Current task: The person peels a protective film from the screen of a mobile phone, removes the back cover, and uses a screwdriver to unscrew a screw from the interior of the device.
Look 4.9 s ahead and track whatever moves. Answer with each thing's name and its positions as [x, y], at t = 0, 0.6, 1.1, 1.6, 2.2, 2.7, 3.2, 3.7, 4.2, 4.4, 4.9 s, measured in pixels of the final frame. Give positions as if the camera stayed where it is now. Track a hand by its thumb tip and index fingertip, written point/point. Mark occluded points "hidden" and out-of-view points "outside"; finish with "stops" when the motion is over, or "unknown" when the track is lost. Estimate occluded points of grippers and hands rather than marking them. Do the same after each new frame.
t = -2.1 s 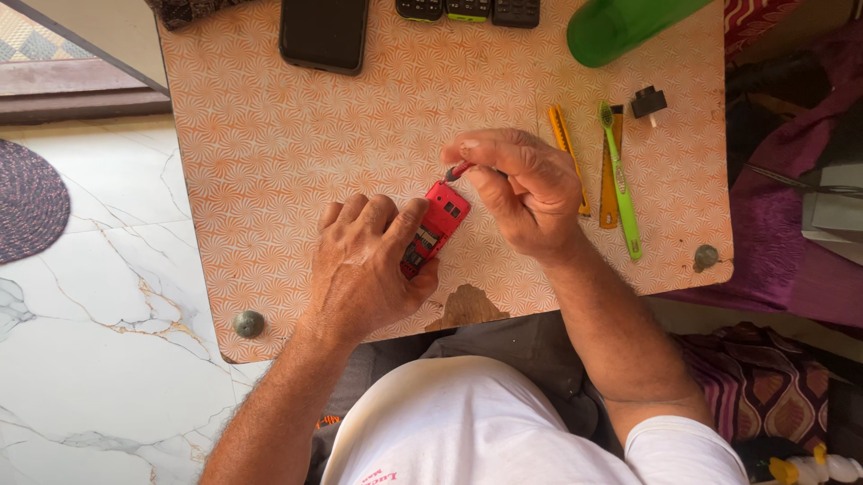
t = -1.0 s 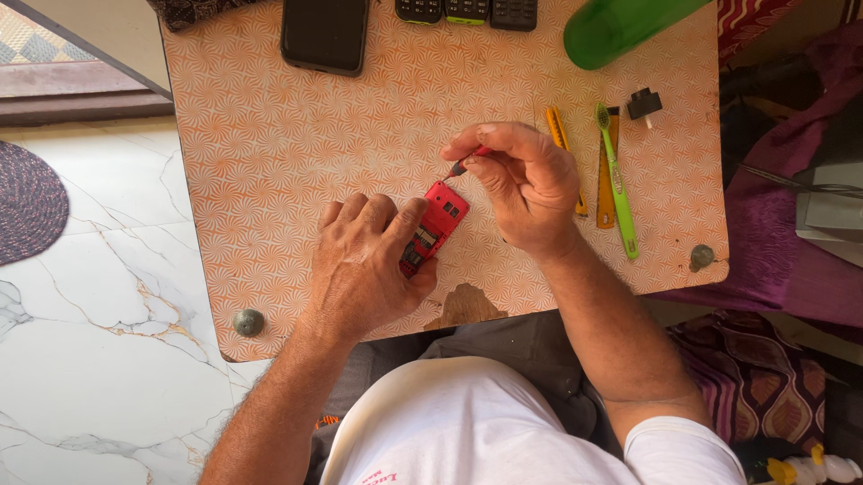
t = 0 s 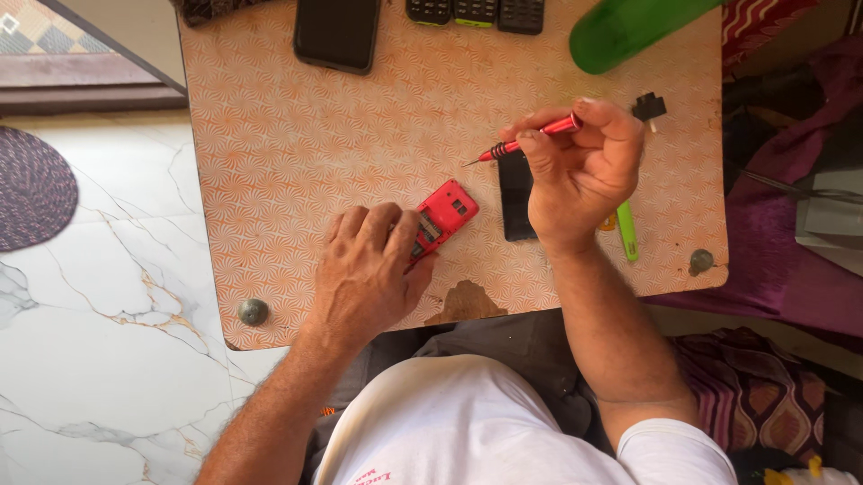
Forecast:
red keypad phone: [434, 222] [409, 202] [365, 188] [350, 181] [412, 213] [409, 220] [415, 222] [392, 203] [413, 220] [414, 217] [422, 219]
red precision screwdriver: [525, 141] [548, 132] [517, 142] [418, 166] [532, 191] [558, 174] [556, 160] [551, 159] [502, 210] [495, 205] [534, 181]
left hand: [427, 260]/[413, 218] [414, 235]/[394, 178] [374, 209]/[341, 177] [364, 201]/[331, 177] [404, 203]/[396, 200] [414, 238]/[404, 196] [425, 250]/[412, 198] [396, 210]/[392, 186] [416, 237]/[415, 194] [416, 238]/[413, 192] [426, 235]/[419, 188]
right hand: [530, 135]/[579, 109] [552, 128]/[597, 98] [486, 141]/[497, 131] [432, 164]/[429, 162] [531, 199]/[536, 198] [556, 177]/[542, 172] [571, 147]/[548, 143] [561, 153]/[550, 145] [500, 211]/[496, 196] [494, 205]/[489, 194] [552, 180]/[598, 162]

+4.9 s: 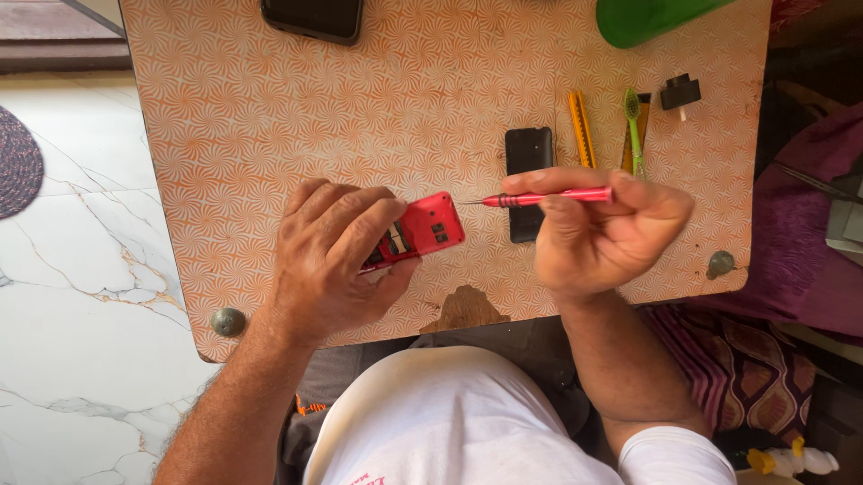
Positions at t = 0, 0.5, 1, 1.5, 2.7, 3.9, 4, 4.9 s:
red keypad phone: [405, 236] [403, 232] [407, 235] [389, 217] [388, 215] [388, 223] stops
red precision screwdriver: [538, 199] [552, 195] [541, 198] [512, 207] [474, 215] [461, 171] [462, 169] [434, 176]
left hand: [410, 250]/[401, 204] [416, 251]/[393, 201] [412, 254]/[401, 205] [398, 222]/[382, 177] [400, 224]/[383, 177] [394, 242]/[381, 189] stops
right hand: [559, 201]/[617, 183] [581, 194]/[635, 173] [568, 209]/[626, 180] [522, 218]/[564, 186] [466, 244]/[492, 217] [470, 174]/[501, 149] [467, 173]/[495, 151] [430, 183]/[449, 164]

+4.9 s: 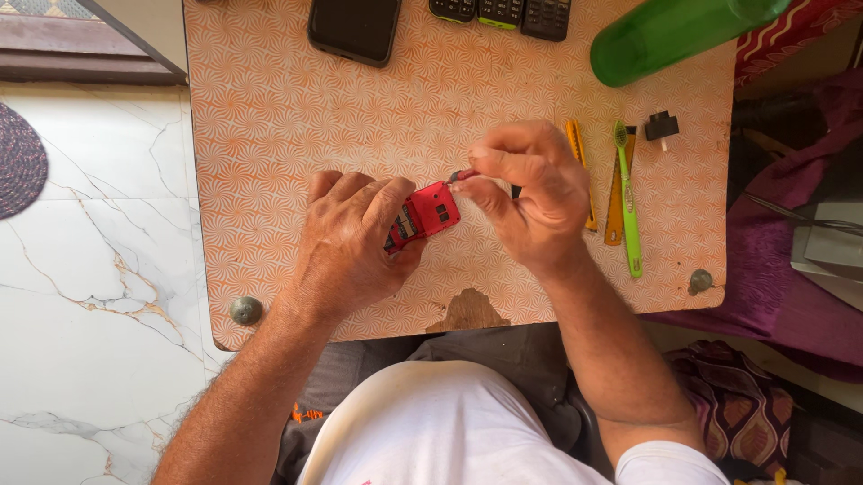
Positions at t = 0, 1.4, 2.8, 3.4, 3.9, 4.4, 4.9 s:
red keypad phone: [413, 220] [415, 218] [414, 218] [416, 219] [415, 218] [403, 199] [390, 190]
red precision screwdriver: [468, 174] [472, 176] [469, 173] [476, 168] [485, 160] [534, 136] [532, 138]
left hand: [415, 239]/[411, 194] [417, 238]/[412, 189] [413, 240]/[412, 188] [416, 240]/[414, 190] [415, 240]/[413, 190] [415, 224]/[396, 172] [399, 214]/[393, 174]
right hand: [463, 180]/[483, 162] [470, 186]/[482, 165] [465, 182]/[482, 157] [478, 182]/[482, 159] [499, 164]/[508, 137] [551, 128]/[576, 98] [548, 132]/[572, 105]

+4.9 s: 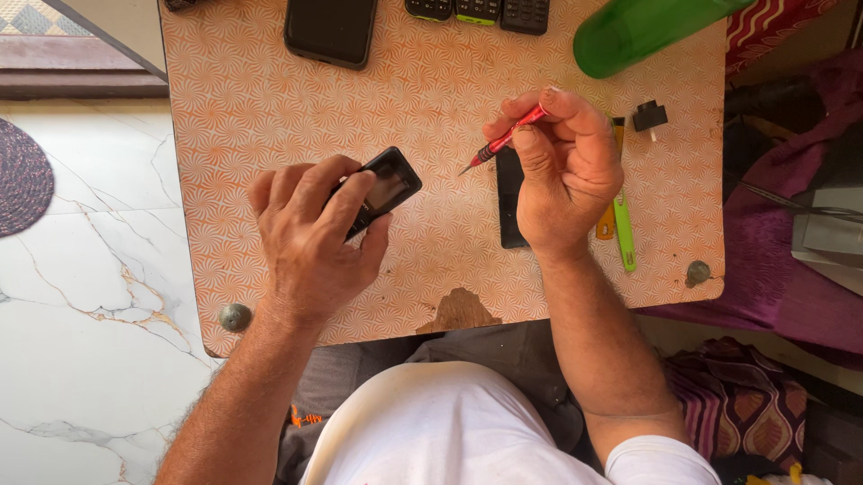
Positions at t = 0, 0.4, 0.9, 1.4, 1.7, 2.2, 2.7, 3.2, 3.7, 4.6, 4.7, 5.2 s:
red keypad phone: [369, 195] [368, 195] [395, 217] [408, 225] stops
red precision screwdriver: [506, 137] [508, 138] [503, 154] [442, 189] [431, 191] [409, 202] stops
left hand: [381, 219]/[370, 180] [377, 207]/[362, 179] [400, 209]/[395, 183] [392, 261]/[369, 192] [394, 266]/[360, 184] [396, 262]/[363, 186] [395, 263]/[364, 187] [393, 262]/[374, 204] [394, 262]/[381, 211] stops
right hand: [521, 131]/[543, 102] [523, 131]/[546, 100] [518, 145]/[547, 116] [444, 198]/[481, 177] [434, 196]/[465, 180] [410, 207]/[430, 192] [403, 211]/[424, 198] [408, 223]/[425, 200] [415, 216]/[430, 200] [408, 229]/[419, 199] [410, 221]/[419, 196] [406, 227]/[418, 200]

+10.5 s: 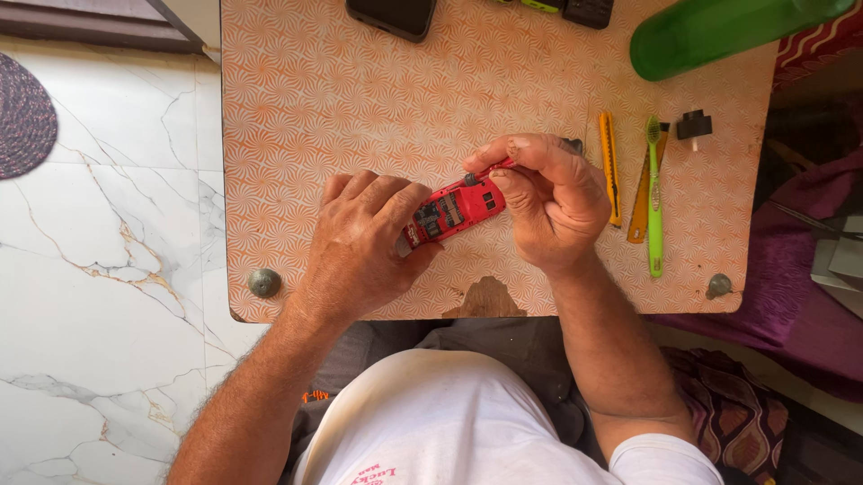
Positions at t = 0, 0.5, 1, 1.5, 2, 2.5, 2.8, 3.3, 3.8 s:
red precision screwdriver: [491, 170] [622, 188] [665, 185] [638, 187] [513, 216] [480, 227] [484, 235] [482, 236] [495, 232]
left hand: [434, 249]/[427, 195] [488, 224]/[485, 191] [589, 213]/[583, 200] [474, 248]/[476, 167] [431, 243]/[433, 197] stops
right hand: [499, 177]/[516, 150] [637, 180]/[682, 157] [670, 180]/[705, 160] [645, 186]/[701, 165] [496, 219]/[538, 202] [489, 230]/[517, 224] [481, 258]/[507, 242] [479, 251]/[499, 243] [486, 246]/[514, 235]

